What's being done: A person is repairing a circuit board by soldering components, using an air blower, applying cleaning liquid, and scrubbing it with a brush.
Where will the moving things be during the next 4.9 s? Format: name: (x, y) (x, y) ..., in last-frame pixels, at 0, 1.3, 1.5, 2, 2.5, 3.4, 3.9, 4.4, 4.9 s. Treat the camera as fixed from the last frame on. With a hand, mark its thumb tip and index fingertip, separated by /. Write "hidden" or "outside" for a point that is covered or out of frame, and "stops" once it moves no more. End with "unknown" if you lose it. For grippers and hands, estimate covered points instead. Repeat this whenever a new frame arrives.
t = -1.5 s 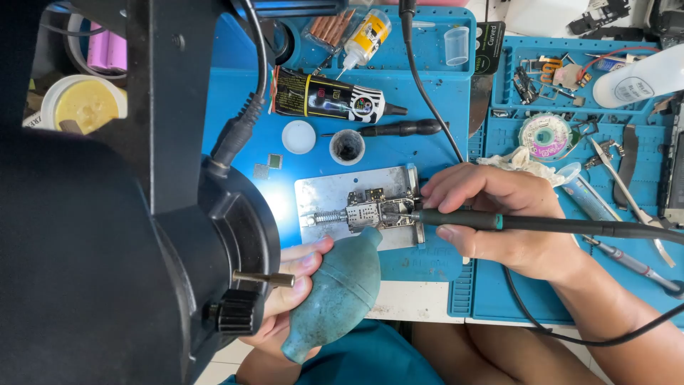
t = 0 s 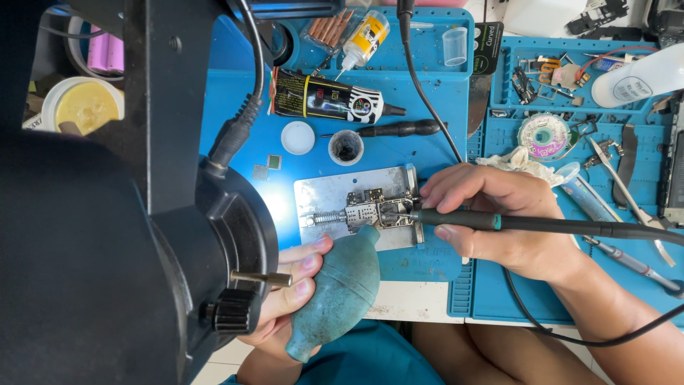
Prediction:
left hand: (309, 295)/(306, 283) (312, 294)/(306, 283) (308, 296)/(305, 283) (311, 293)/(305, 283) (313, 291)/(306, 283) (309, 293)/(306, 283) (326, 298)/(315, 291) (312, 291)/(306, 283) (316, 292)/(312, 288)

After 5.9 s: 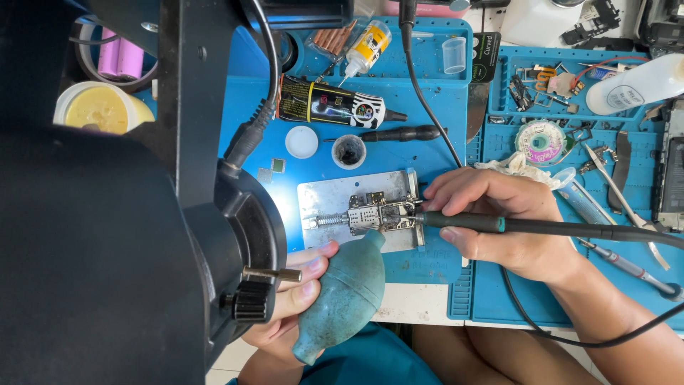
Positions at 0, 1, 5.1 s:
left hand: (318, 293)/(312, 286) (302, 287)/(303, 279) unknown

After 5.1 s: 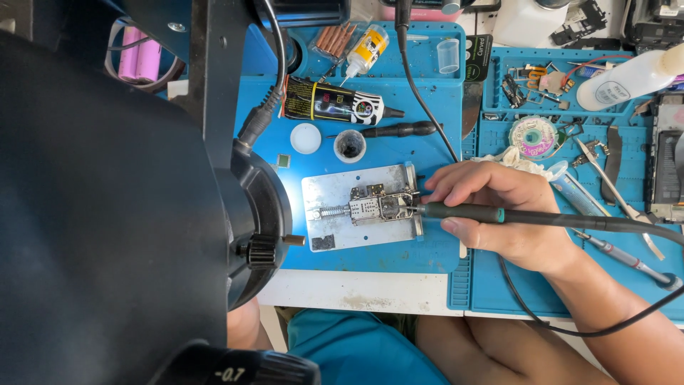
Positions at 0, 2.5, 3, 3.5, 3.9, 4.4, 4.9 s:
black soldering iron with green ring: (479, 213) (528, 195) (531, 201) (546, 205) (488, 227) (479, 229) (477, 229)
teal rubber air blower: hidden hidden hidden hidden (307, 265) (330, 269) (335, 270)
right hand: (447, 223)/(453, 207) (494, 200)/(504, 187) (499, 208)/(510, 194) (505, 212)/(520, 196) (451, 236)/(465, 218) (445, 236)/(456, 220) (443, 235)/(455, 220)

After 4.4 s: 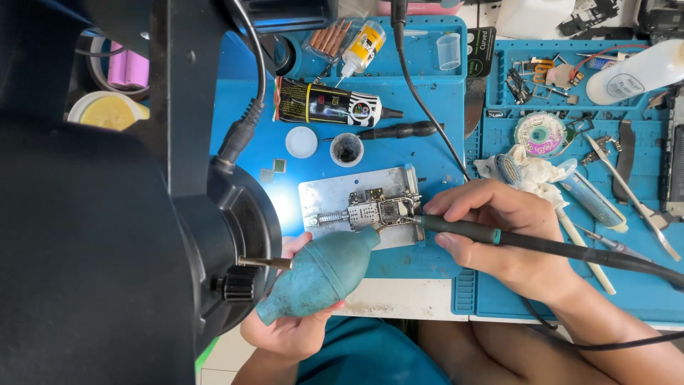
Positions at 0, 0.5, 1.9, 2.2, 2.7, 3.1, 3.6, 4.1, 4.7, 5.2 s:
teal rubber air blower: (323, 274) (327, 276) (321, 275) (316, 273) (313, 273) (312, 273) (311, 273) (312, 272) (267, 220) hidden
left hand: (342, 298)/(271, 262) (311, 289)/(295, 266) (343, 294)/(285, 265) (340, 305)/(277, 263) (339, 312)/(269, 266) (339, 312)/(268, 262) (339, 312)/(269, 263) (339, 312)/(268, 267) (274, 260)/(169, 258) unknown

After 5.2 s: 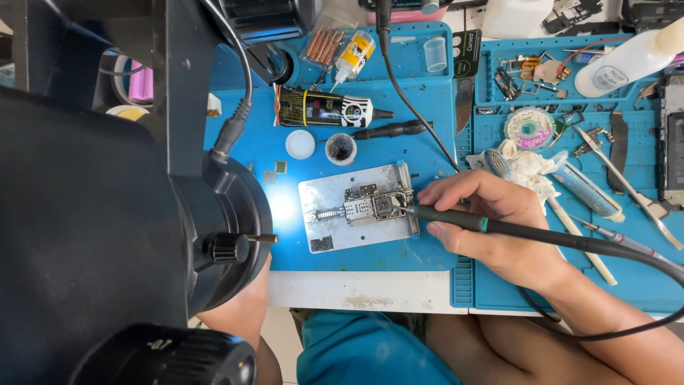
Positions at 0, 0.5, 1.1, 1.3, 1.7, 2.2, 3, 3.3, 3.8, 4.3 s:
black soldering iron with green ring: (466, 220) (461, 222) (491, 230) (490, 233) (494, 239) (492, 235) (516, 247) (527, 245) (542, 239) (539, 254)
metal clamp holder with circuit board: (358, 207) (358, 207) (362, 219) (368, 231) (393, 233) (392, 233) (408, 241) (412, 236) (413, 238) (406, 241)
right hand: (433, 227)/(443, 211) (429, 229)/(438, 212) (455, 233)/(467, 218) (454, 236)/(469, 221) (456, 238)/(469, 223) (456, 234)/(469, 223) (476, 250)/(492, 235) (487, 245)/(504, 231) (504, 242)/(517, 225) (501, 258)/(513, 237)

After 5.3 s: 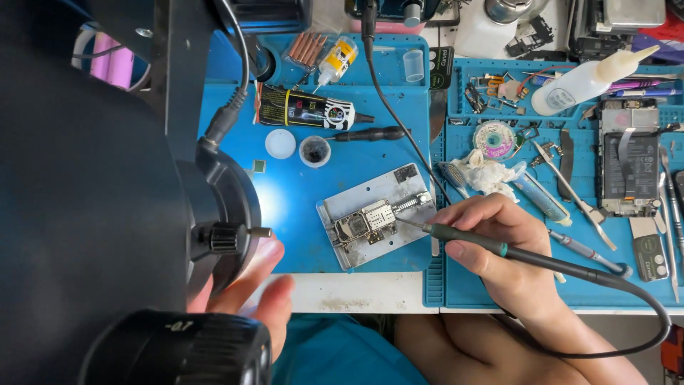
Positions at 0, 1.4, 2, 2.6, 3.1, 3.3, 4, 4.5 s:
black soldering iron with green ring: (485, 243) (456, 259) (449, 268) (446, 264) stops
metal clamp holder with circuit board: (377, 217) (387, 205) stops
left hand: (254, 275)/(263, 252) (387, 276)/(338, 213) (397, 276)/(342, 215) (397, 275)/(338, 218) (399, 276)/(338, 222) stops
right hand: (453, 246)/(464, 231) (425, 258)/(437, 245) (418, 263)/(431, 251) (416, 258)/(429, 248) (415, 255)/(430, 245) (415, 254)/(431, 244) (415, 258)/(430, 245) (414, 260)/(429, 246)

